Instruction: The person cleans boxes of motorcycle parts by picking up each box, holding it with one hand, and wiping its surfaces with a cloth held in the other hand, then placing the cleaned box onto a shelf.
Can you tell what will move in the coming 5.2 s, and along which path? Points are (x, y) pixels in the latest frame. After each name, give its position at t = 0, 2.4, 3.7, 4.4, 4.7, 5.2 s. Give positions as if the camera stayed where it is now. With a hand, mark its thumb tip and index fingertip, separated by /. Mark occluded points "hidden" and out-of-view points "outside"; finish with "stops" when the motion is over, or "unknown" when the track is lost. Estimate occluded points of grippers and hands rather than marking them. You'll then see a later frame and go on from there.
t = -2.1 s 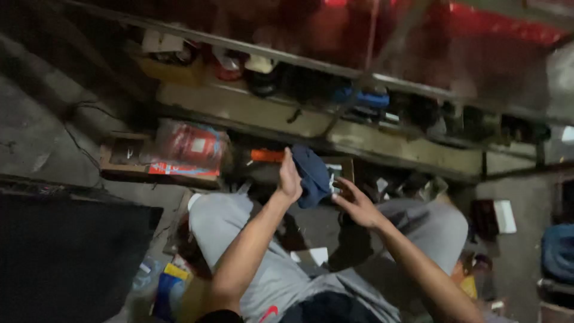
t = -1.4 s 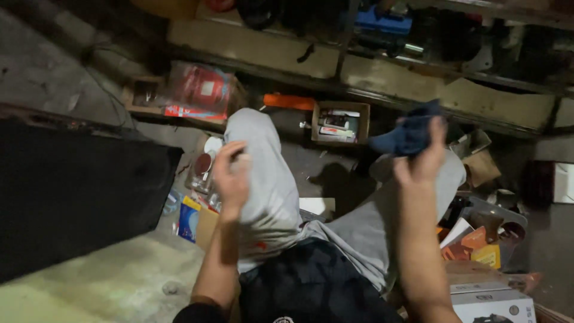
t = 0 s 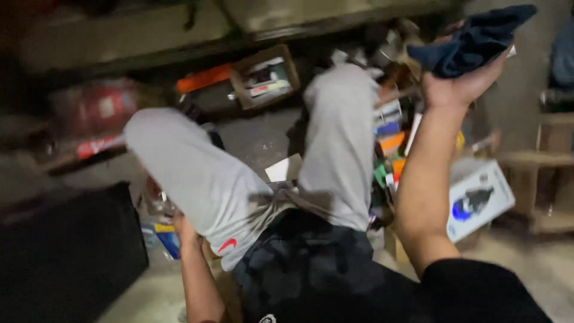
dark blue cloth: (471, 43) (356, 153) (337, 124) (299, 48) (269, 127) (265, 123)
orange and white parts box: (391, 144) (377, 145) (279, 78) (265, 95) (249, 79) (254, 83)
left hand: (194, 204)/(190, 196) (79, 173)/(79, 176) (254, 121)/(242, 62) (238, 114)/(253, 93) (234, 106)/(247, 89) (238, 107)/(251, 91)
right hand: (509, 44)/(486, 24) (378, 144)/(370, 155) (319, 116)/(306, 84) (318, 55)/(312, 6) (274, 136)/(268, 114) (270, 123)/(271, 104)

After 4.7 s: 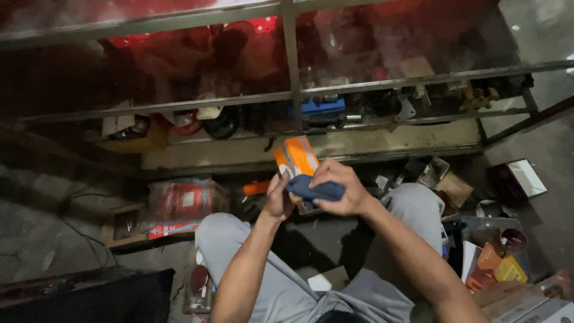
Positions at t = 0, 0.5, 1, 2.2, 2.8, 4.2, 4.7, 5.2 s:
dark blue cloth: (314, 188) (311, 185) (328, 160) (303, 199) (325, 176) (318, 176) (301, 195) (301, 173)
orange and white parts box: (297, 161) (300, 165) (302, 184) (292, 172) (317, 197) (297, 189) (295, 179) (298, 206)
left hand: (287, 176)/(297, 166) (288, 177)/(299, 168) (289, 183)/(294, 170) (284, 181)/(279, 165) (327, 214)/(304, 159) (281, 174)/(298, 165) (281, 177)/(296, 175) (278, 175)/(303, 173)
right hand: (316, 195)/(315, 179) (315, 186)/(318, 172) (315, 165)/(321, 155) (303, 209)/(302, 191) (327, 183)/(325, 169) (314, 189)/(314, 171) (307, 202)/(304, 186) (304, 190)/(303, 172)

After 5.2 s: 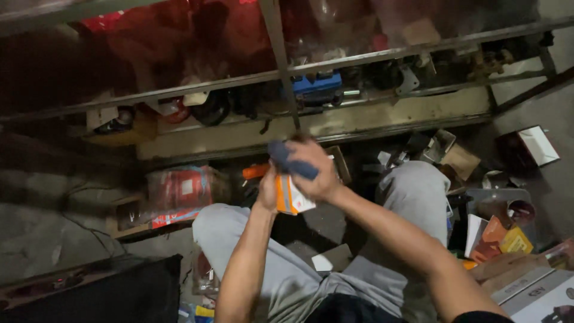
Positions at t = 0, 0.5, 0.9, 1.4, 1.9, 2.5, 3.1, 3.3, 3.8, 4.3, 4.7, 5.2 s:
dark blue cloth: (291, 160) (294, 152) (277, 188) (273, 191) (293, 165) (293, 165) (299, 156) (274, 194) (297, 166) (301, 153) (303, 154) (303, 159)
orange and white parts box: (291, 193) (286, 186) (277, 161) (266, 157) (272, 171) (267, 161) (278, 159) (277, 155) (283, 170) (282, 170) (282, 167) (292, 179)
left hand: (269, 162)/(295, 159) (265, 161)/(289, 154) (254, 156)/(280, 147) (241, 154)/(267, 142) (247, 155)/(271, 150) (243, 155)/(255, 134) (258, 152)/(268, 136) (263, 155)/(273, 141) (271, 159)/(284, 147) (275, 155)/(277, 138) (272, 156)/(271, 138) (289, 165)/(282, 145)
right hand: (295, 177)/(293, 159) (294, 166)/(294, 149) (285, 198)/(278, 182) (284, 200)/(276, 186) (292, 163)/(291, 150) (280, 172)/(294, 149) (293, 168)/(298, 149) (285, 206)/(281, 190) (295, 176)/(300, 159) (296, 151)/(304, 137) (300, 152)/(303, 137) (299, 159)/(305, 143)

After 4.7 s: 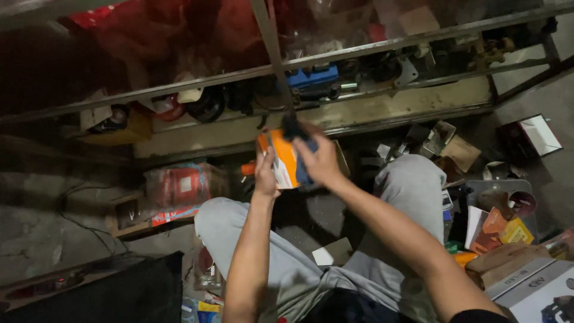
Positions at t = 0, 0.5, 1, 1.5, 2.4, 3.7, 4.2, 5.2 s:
dark blue cloth: (300, 145) (301, 150) (306, 151) (312, 142) (306, 150) (305, 151) (298, 160) (309, 160)
orange and white parts box: (280, 160) (291, 171) (297, 180) (297, 172) (283, 165) (271, 142) (278, 162) (297, 176)
left hand: (270, 149)/(267, 131) (287, 158)/(279, 137) (296, 167)/(285, 142) (295, 163)/(285, 141) (277, 153)/(273, 136) (253, 147)/(238, 130) (271, 147)/(263, 132) (290, 155)/(288, 143)
right hand: (297, 144)/(299, 128) (296, 150)/(302, 134) (303, 143)/(309, 139) (309, 130)/(313, 127) (302, 140)/(309, 130) (306, 142)/(304, 134) (292, 165)/(292, 136) (307, 142)/(311, 125)

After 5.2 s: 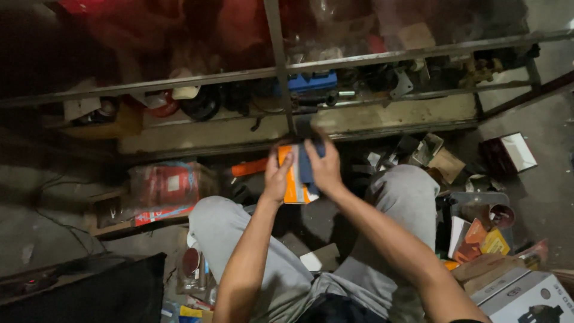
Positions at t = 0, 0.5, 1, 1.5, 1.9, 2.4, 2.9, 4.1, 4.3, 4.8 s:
dark blue cloth: (309, 160) (296, 165) (297, 152) (315, 154) (304, 159) (300, 157) (315, 156) (316, 157) (302, 163) (313, 158)
orange and white parts box: (294, 175) (272, 160) (270, 163) (282, 144) (271, 151) (285, 169) (301, 176) (293, 166) (280, 162) (295, 171)
left hand: (289, 154)/(287, 141) (261, 150)/(265, 144) (256, 155)/(267, 147) (256, 148)/(257, 134) (251, 148)/(262, 133) (286, 154)/(285, 138) (311, 169)/(286, 136) (290, 152)/(284, 134) (266, 145)/(277, 135) (283, 148)/(293, 141)
right hand: (308, 142)/(313, 126) (297, 154)/(301, 144) (294, 150)/(304, 134) (309, 143)/(314, 130) (302, 150)/(306, 140) (296, 166)/(294, 151) (312, 151)/(311, 143) (309, 143)/(312, 126) (295, 159)/(299, 138) (304, 147)/(311, 127)

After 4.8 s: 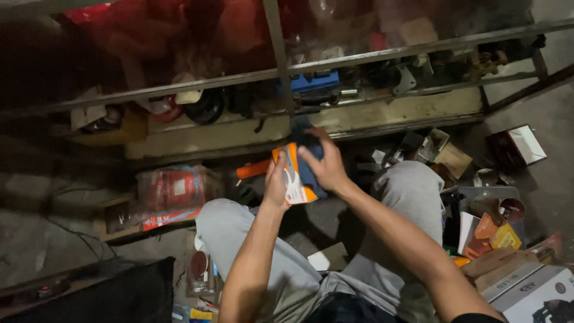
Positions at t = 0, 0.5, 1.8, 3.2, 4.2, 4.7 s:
dark blue cloth: (309, 161) (310, 161) (322, 147) (315, 149) (329, 156) (299, 162)
orange and white parts box: (293, 175) (289, 168) (296, 156) (302, 168) (294, 142) (280, 154)
left hand: (280, 153)/(290, 145) (273, 152)/(285, 140) (286, 153)/(288, 135) (290, 155)/(292, 138) (254, 152)/(267, 130) (285, 151)/(282, 135)
right hand: (300, 151)/(306, 132) (302, 146)/(305, 132) (323, 144)/(325, 128) (318, 138)/(323, 131) (326, 139)/(327, 131) (299, 165)/(298, 153)

